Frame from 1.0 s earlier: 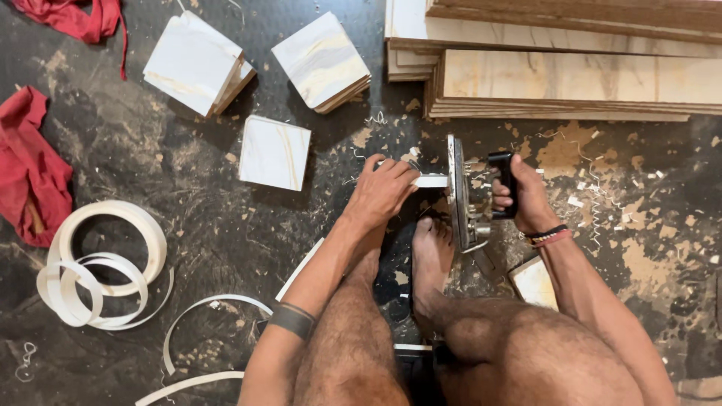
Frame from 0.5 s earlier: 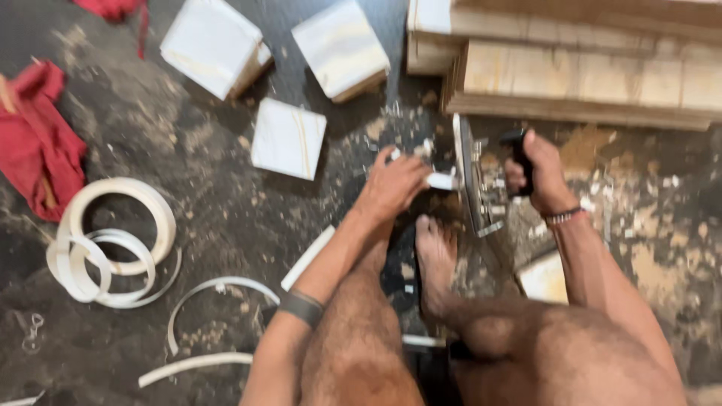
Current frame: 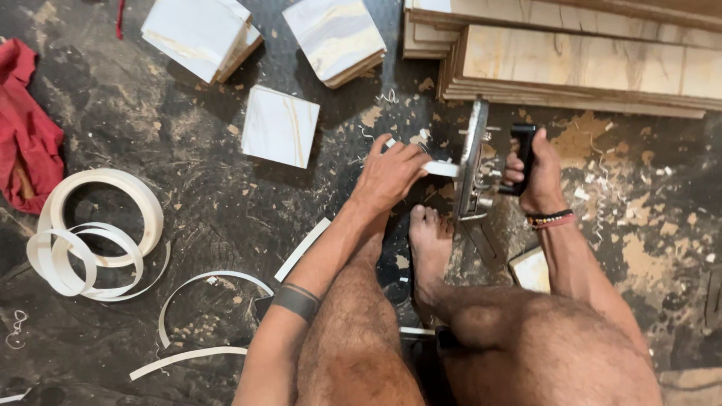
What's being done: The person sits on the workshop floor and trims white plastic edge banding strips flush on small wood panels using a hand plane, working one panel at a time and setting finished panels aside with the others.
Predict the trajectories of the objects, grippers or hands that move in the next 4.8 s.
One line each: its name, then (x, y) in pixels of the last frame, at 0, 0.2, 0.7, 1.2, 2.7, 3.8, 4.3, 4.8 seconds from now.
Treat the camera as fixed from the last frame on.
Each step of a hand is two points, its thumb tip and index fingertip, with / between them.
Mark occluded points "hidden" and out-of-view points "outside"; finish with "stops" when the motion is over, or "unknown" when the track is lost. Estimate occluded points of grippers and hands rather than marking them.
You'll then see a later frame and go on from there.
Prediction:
metal clothes iron with black handle: (483, 161) (472, 166) (444, 155) (425, 153) (430, 160) (420, 160) (422, 159) (489, 178)
short white edge banding strip: (431, 165) (423, 163) (400, 158) (388, 156) (396, 158) (360, 196) (389, 183) (426, 166)
left hand: (424, 173)/(428, 160) (424, 172)/(428, 160) (398, 167)/(398, 154) (392, 158)/(388, 158) (395, 157)/(388, 160) (355, 190)/(350, 191) (380, 172)/(383, 142) (413, 173)/(413, 156)
right hand: (544, 128)/(514, 142) (510, 130)/(499, 138) (452, 136)/(469, 125) (434, 132)/(447, 123) (441, 146)/(456, 131) (429, 141)/(444, 129) (427, 144)/(442, 134) (506, 168)/(511, 160)

